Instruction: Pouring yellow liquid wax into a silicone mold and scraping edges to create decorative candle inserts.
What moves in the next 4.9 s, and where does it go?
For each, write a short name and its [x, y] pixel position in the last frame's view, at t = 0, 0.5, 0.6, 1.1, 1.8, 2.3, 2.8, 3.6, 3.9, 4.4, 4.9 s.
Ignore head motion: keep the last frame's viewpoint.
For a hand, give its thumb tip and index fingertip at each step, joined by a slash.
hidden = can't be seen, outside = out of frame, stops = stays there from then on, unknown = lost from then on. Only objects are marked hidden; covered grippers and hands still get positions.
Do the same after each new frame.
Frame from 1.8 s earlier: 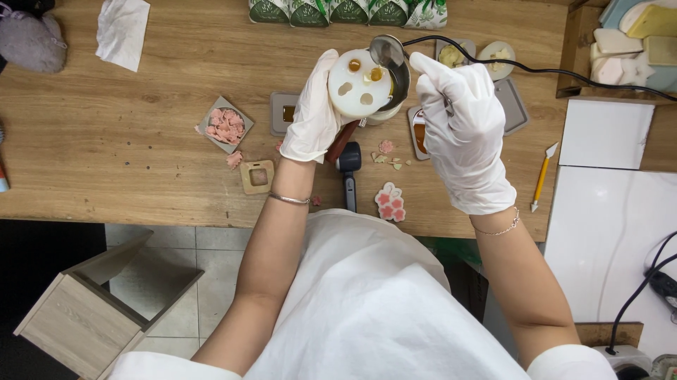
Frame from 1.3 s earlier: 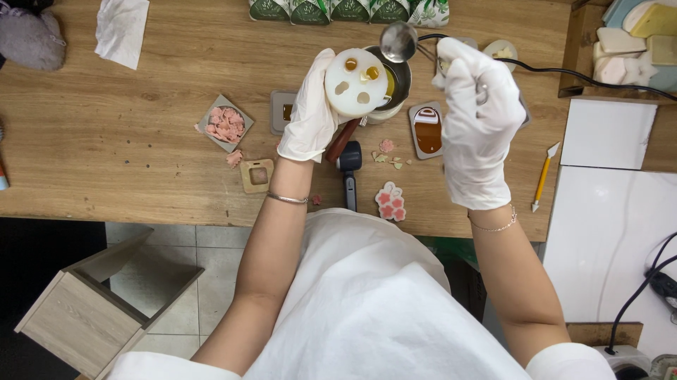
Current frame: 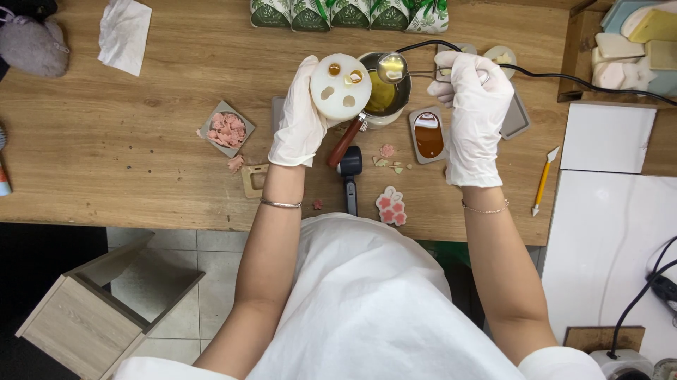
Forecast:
round white silicone mold: [341, 87] [350, 89] [350, 89] [350, 87] [353, 86] [361, 91] [359, 90] [356, 97] [357, 98] [357, 101] [358, 104]
small metal ladle spoon: [401, 71] [384, 65] [384, 63] [413, 49] [400, 106] [424, 125] stops
yellow sculpting tool with white tips: [544, 182] [544, 182] [544, 182] [544, 182] [544, 182] [544, 182] [523, 186] [469, 125] [457, 118] [449, 117] [448, 114]
left hand: [308, 64]/[331, 58] [317, 65]/[344, 59] [317, 65]/[344, 59] [316, 64]/[340, 58] [321, 60]/[345, 55] [342, 57]/[363, 60] [344, 53]/[361, 55] [340, 60]/[354, 63] [340, 62]/[354, 64] [338, 66]/[354, 66] [340, 69]/[355, 70]
right hand: [464, 55]/[443, 60] [427, 64]/[419, 54] [420, 73]/[417, 57] [472, 51]/[457, 46] [417, 106]/[416, 91] [513, 145]/[516, 133] [516, 194]/[522, 197] [465, 139]/[461, 107] [466, 133]/[451, 102] [457, 131]/[444, 100] [451, 131]/[444, 94]

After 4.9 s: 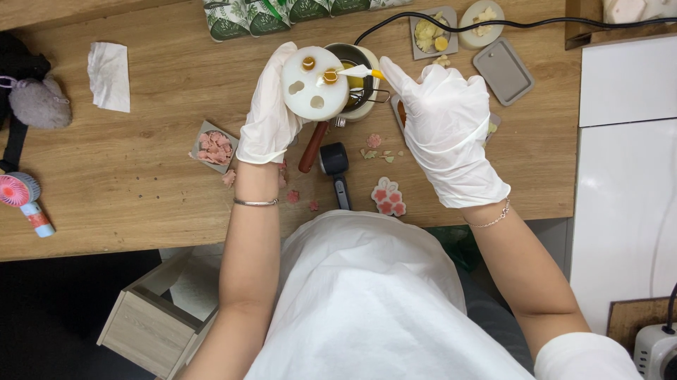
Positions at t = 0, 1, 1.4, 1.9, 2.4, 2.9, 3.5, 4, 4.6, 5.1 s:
yellow sculpting tool with white tips: [382, 75] [378, 76] [382, 79] [372, 88] [376, 84] [376, 81] [384, 86] [367, 91] [378, 88] [366, 85]
right hand: [415, 90]/[388, 50] [406, 105]/[386, 58] [397, 100]/[392, 62] [395, 110]/[380, 69] [406, 108]/[383, 68] [399, 102]/[381, 66] [395, 100]/[393, 69] [380, 115]/[380, 71] [396, 103]/[392, 74] [380, 110]/[378, 73]

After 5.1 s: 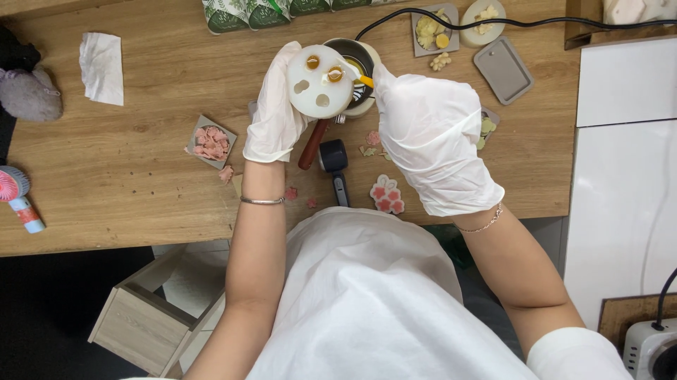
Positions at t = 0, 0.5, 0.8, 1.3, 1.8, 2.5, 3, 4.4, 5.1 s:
yellow sculpting tool with white tips: [369, 82] [369, 80] [374, 81] [379, 86] [381, 94] [394, 119] [398, 89] [390, 116] [378, 104]
left hand: [285, 51]/[307, 45] [283, 55]/[303, 44] [285, 54]/[306, 47] [287, 54]/[302, 44] [288, 53]/[304, 50] [287, 57]/[300, 51] [292, 56]/[310, 51] [285, 59]/[308, 58] [287, 67]/[303, 57]
right hand: [382, 108]/[380, 70] [374, 128]/[388, 83] [382, 91]/[385, 83] [383, 94]/[381, 82] [383, 106]/[384, 100] [397, 121]/[401, 128] [404, 95]/[402, 91] [397, 119]/[412, 126] [399, 86]/[416, 84]

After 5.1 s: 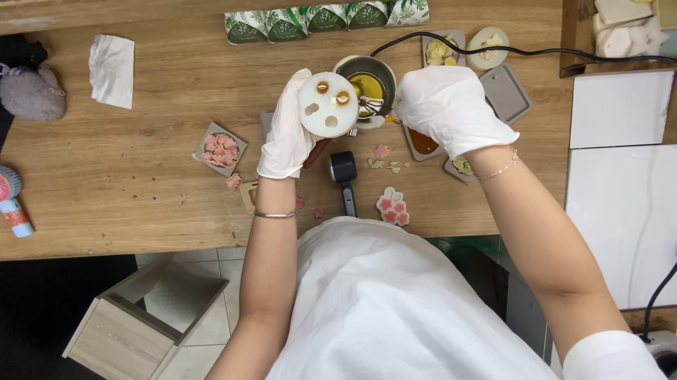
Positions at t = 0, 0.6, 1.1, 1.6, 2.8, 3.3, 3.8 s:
small metal ladle spoon: [369, 103] [369, 103] [369, 103] [369, 103] [369, 103] [369, 103] [372, 84]
yellow sculpting tool with white tips: [390, 119] [408, 77] [414, 71] [427, 73] [505, 99] [549, 151] [543, 167]
right hand: [403, 104]/[419, 104] [416, 77]/[438, 68] [426, 68]/[448, 63] [425, 81]/[439, 73] [503, 109]/[508, 105] [544, 151]/[559, 149] [392, 92]/[402, 71]

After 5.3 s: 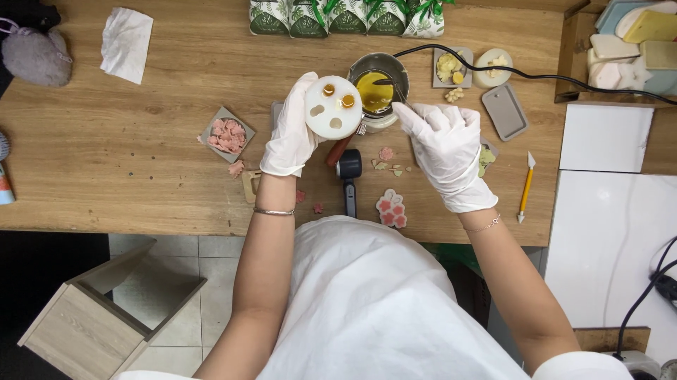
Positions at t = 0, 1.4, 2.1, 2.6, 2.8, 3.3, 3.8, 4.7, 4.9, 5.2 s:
round white silicone mold: [333, 108] [336, 109] [341, 101] [350, 90] [354, 86] [357, 82] [358, 81] [337, 73] [333, 75] [332, 76]
small metal ladle spoon: [385, 87] [390, 95] [395, 85] [398, 73] [388, 77] [386, 78] [384, 74] [394, 87] [386, 92] [384, 95]
left hand: [305, 80]/[322, 75] [307, 83]/[325, 78] [311, 78]/[336, 75] [317, 67]/[345, 64] [322, 63]/[353, 59] [327, 62]/[353, 53] [329, 59]/[348, 56] [301, 52]/[327, 45] [299, 54]/[326, 47] [296, 55]/[324, 49]
right hand: [411, 127]/[398, 103] [417, 79]/[410, 83] [445, 69]/[430, 74] [467, 57]/[443, 61] [454, 64]/[433, 66] [448, 70]/[428, 70] [432, 87]/[424, 73] [432, 78]/[422, 79] [420, 79]/[410, 81] [417, 80]/[406, 84]

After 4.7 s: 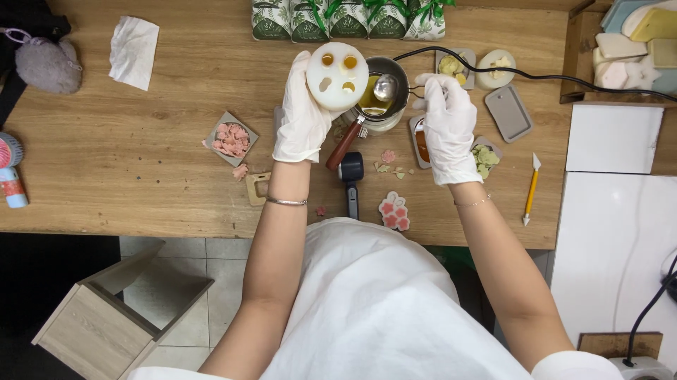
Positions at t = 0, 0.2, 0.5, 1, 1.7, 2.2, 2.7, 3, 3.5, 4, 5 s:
round white silicone mold: [337, 76] [334, 78] [332, 79] [333, 80] [343, 80] [356, 79] [356, 78] [356, 77] [352, 78] [346, 77] [339, 77]
small metal ladle spoon: [395, 90] [387, 95] [385, 97] [392, 86] [394, 71] [384, 74] [382, 71] [378, 70] [402, 57] [392, 87] [402, 74]
left hand: [302, 56]/[327, 49] [299, 57]/[327, 51] [297, 59]/[325, 53] [298, 60]/[326, 54] [310, 60]/[336, 55] [324, 54]/[353, 50] [322, 54]/[354, 50] [322, 53]/[350, 49] [317, 55]/[345, 51] [312, 54]/[341, 50] [304, 57]/[332, 52]
right hand: [432, 80]/[422, 81] [420, 81]/[410, 84] [417, 82]/[406, 86] [441, 69]/[424, 75] [468, 46]/[444, 56] [447, 55]/[429, 60] [433, 67]/[421, 60] [418, 83]/[411, 67] [462, 68]/[447, 58] [421, 79]/[416, 77] [466, 55]/[446, 64]

